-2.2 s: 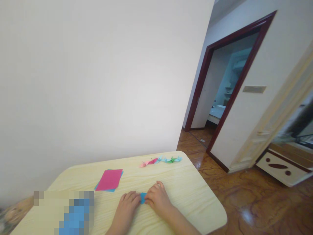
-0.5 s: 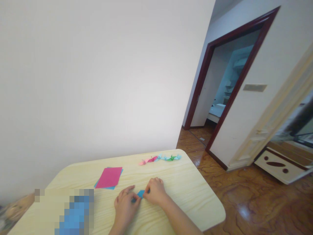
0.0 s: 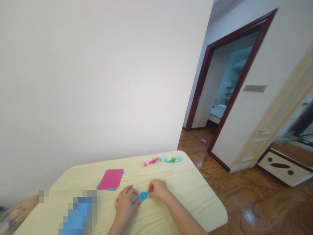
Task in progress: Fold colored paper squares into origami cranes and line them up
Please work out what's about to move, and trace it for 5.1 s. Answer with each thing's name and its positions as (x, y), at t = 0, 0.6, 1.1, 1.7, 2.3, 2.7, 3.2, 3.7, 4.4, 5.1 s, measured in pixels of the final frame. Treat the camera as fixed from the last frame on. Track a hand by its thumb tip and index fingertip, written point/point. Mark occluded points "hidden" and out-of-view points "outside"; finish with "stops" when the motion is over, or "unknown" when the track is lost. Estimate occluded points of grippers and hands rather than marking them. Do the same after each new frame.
left hand: (136, 200)/(138, 195) (142, 205)/(147, 201) (140, 205)/(148, 203) (140, 200)/(143, 205) (141, 205)/(143, 207) (140, 202)/(141, 206) (138, 204)/(141, 207) (138, 209)/(147, 203) (143, 202)/(145, 203) (140, 202)/(144, 202)
right hand: (147, 196)/(148, 192) (151, 203)/(149, 204) (146, 202)/(145, 203) (145, 199)/(145, 201) (146, 203)/(146, 203) (146, 200)/(146, 202) (147, 202)/(147, 202) (146, 202)/(146, 201) (145, 200)/(145, 201) (145, 200)/(145, 201)

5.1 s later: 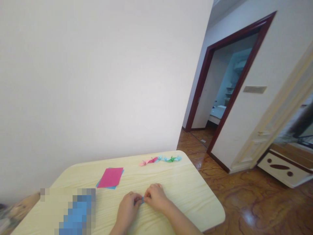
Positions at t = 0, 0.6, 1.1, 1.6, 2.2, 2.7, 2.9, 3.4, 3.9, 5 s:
blue folded origami paper: (143, 200) (141, 200) (141, 202) (142, 200) (143, 199) (145, 199) (145, 198) (141, 195) (139, 192) (138, 189)
left hand: (139, 201)/(143, 200) (138, 201)/(144, 201) (138, 201)/(143, 201) (138, 202)/(144, 201) (138, 202)/(142, 201) (138, 202)/(143, 201) (139, 202)/(142, 196) (143, 198)/(140, 200) (140, 196)/(139, 195) (139, 193)/(139, 192)
right hand: (144, 199)/(144, 200) (143, 207)/(143, 203) (144, 203)/(144, 203) (146, 199)/(147, 200) (145, 201)/(147, 199) (156, 196)/(153, 192) (154, 203)/(153, 202) (147, 199)/(145, 200) (143, 195)/(141, 195) (142, 191)/(142, 192)

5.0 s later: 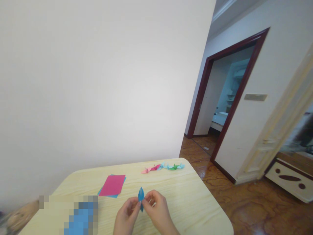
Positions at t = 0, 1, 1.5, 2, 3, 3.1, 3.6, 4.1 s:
blue folded origami paper: (141, 198) (140, 197) (142, 197) (142, 199) (147, 201) (147, 200) (151, 200) (151, 206)
left hand: (142, 202)/(142, 202) (143, 202)/(142, 205) (143, 203)/(143, 205) (143, 206)/(144, 208) (144, 208)/(146, 202) (144, 207)/(146, 202) (144, 207)/(148, 203) (146, 205)/(149, 205)
right hand: (145, 201)/(145, 202) (147, 202)/(145, 201) (148, 202)/(145, 202) (148, 206)/(145, 202) (150, 208)/(148, 205) (151, 206)/(149, 205) (152, 205)/(151, 205) (154, 206)/(152, 205)

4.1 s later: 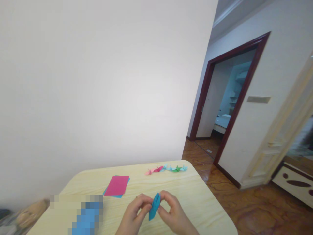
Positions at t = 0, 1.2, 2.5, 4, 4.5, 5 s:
blue folded origami paper: (155, 206) (150, 199) (144, 193) (148, 202) (146, 203) (147, 200)
left hand: (151, 205)/(153, 205) (151, 203)/(150, 205) (148, 201)/(148, 195) (149, 202)/(148, 201) (148, 202)/(146, 200) (148, 202)/(145, 200)
right hand: (158, 206)/(156, 205) (156, 203)/(154, 203) (151, 199)/(150, 198) (148, 202)/(149, 202) (145, 203)/(146, 203) (147, 202)/(151, 197)

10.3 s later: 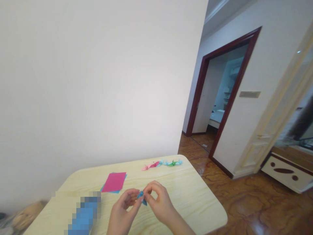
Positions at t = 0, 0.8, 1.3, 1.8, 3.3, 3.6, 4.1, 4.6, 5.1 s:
blue folded origami paper: (142, 196) (139, 194) (138, 195) (139, 195) (141, 188) (141, 192) (140, 193) (141, 195) (139, 188)
left hand: (142, 197)/(138, 193) (138, 193)/(138, 188) (135, 192)/(134, 189) (137, 191)/(136, 189) (141, 192)/(143, 191) (140, 194)/(142, 192) (142, 194)/(143, 193) (142, 199)/(141, 195) (138, 192)/(137, 190)
right hand: (145, 194)/(144, 195) (140, 198)/(140, 195) (143, 196)/(140, 197) (141, 193)/(144, 187) (144, 192)/(143, 192) (144, 194)/(141, 197) (145, 194)/(143, 189) (142, 198)/(144, 198) (141, 194)/(139, 194)

